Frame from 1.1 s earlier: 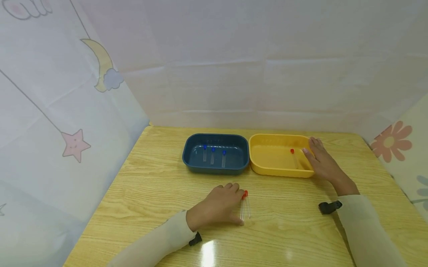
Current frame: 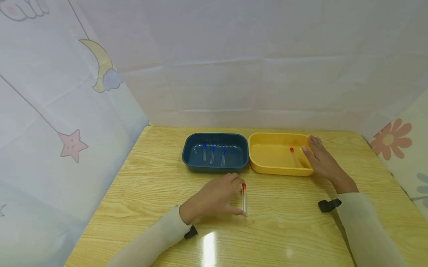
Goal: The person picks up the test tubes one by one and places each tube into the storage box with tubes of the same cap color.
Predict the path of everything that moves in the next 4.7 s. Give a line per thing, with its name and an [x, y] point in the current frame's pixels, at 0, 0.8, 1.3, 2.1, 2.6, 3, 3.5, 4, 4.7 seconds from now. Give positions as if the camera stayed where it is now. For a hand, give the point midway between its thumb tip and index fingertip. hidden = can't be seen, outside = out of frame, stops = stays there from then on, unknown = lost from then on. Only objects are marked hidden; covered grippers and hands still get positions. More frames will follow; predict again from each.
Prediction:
clear test tube with red cap: [245, 200] [249, 187] [253, 183] [257, 178] [257, 176] [257, 174] [259, 171] [261, 169] [264, 168]
left hand: [249, 200] [254, 187] [258, 183] [262, 179] [262, 176] [262, 174] [264, 172] [266, 171] [270, 168]

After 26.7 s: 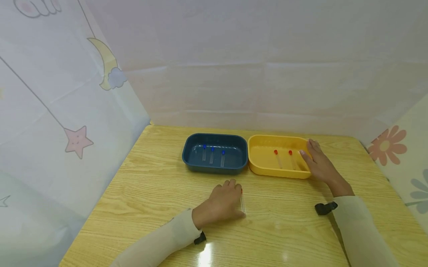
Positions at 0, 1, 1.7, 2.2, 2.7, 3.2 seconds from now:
clear test tube with red cap: [243, 202] [244, 195] [248, 185] [250, 178] [253, 174] [255, 170]
left hand: [246, 206] [248, 199] [251, 188] [254, 179] [257, 174] [259, 171]

